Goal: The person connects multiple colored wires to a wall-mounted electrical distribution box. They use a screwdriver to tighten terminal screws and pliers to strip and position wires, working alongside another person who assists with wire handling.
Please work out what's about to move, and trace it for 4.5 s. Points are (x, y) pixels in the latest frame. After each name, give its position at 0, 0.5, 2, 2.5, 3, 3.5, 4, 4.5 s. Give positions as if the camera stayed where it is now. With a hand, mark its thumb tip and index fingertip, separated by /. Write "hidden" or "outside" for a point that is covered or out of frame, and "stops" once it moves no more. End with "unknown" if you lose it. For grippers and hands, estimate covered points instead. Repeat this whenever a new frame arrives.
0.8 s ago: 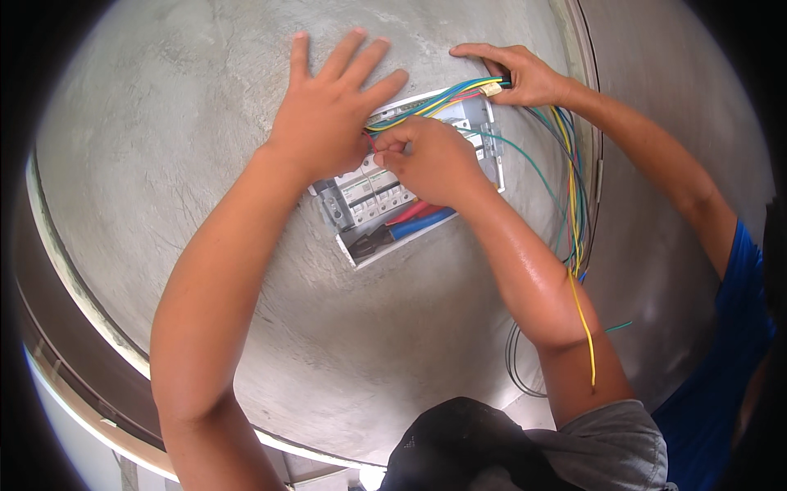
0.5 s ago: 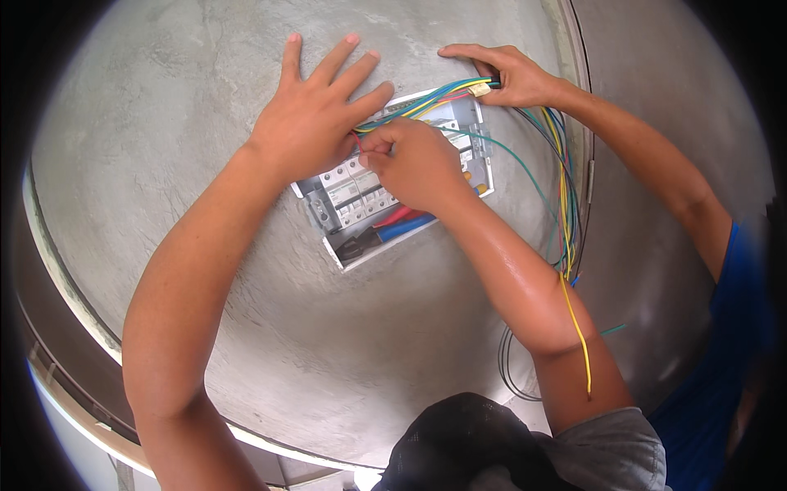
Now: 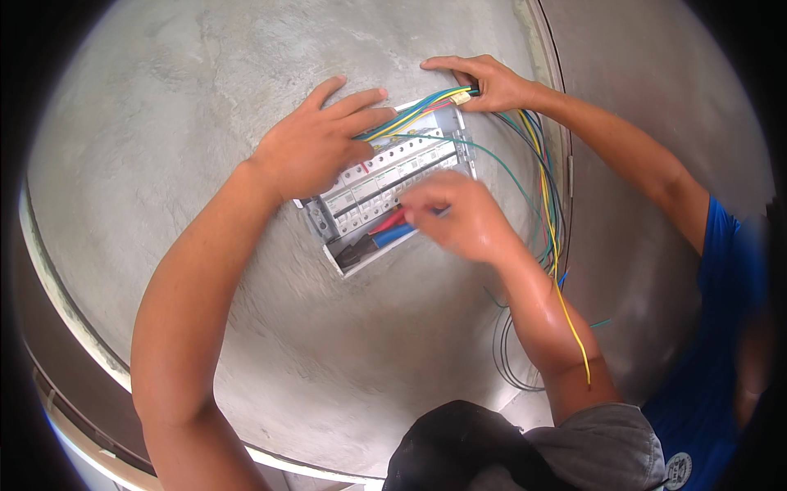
pliers with red and blue handles: (384, 233) (415, 238) (407, 246) (388, 231) (389, 225) (391, 232) (434, 275) (411, 219)
left hand: (355, 157)/(365, 156) (360, 156)/(358, 161) (372, 150)/(371, 143) (377, 145)/(383, 135) (383, 144)/(385, 136) (384, 146)/(388, 138) (381, 148)/(383, 148) (369, 152)/(371, 154)
right hand: (409, 221)/(405, 204) (431, 263)/(427, 230) (389, 228)/(383, 230) (363, 199)/(372, 203) (367, 188)/(376, 198) (370, 190)/(378, 209) (410, 255)/(421, 259) (400, 246)/(393, 213)

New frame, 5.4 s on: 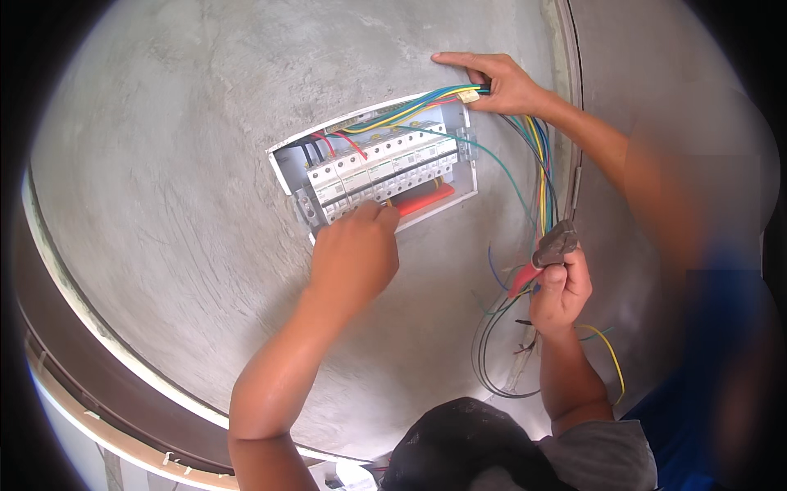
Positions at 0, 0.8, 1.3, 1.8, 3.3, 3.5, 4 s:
pliers with red and blue handles: (540, 263) (513, 297) (517, 263) (424, 216) (351, 226) stops
orange-handled cable knife: (422, 200) (422, 200) (431, 200) (244, 327) (460, 182) (468, 163) (398, 208)
left hand: (384, 233)/(386, 229) (415, 219)/(390, 224) (427, 216)/(411, 211) (218, 365)/(225, 355) (360, 146)/(358, 144) (357, 151)/(357, 148) (363, 139)/(361, 135)
right hand: (544, 269)/(536, 249) (515, 291)/(501, 280) (501, 252)/(490, 247) (399, 231)/(394, 209) (437, 201)/(441, 182) (443, 170)/(444, 151) (392, 176)/(401, 160)

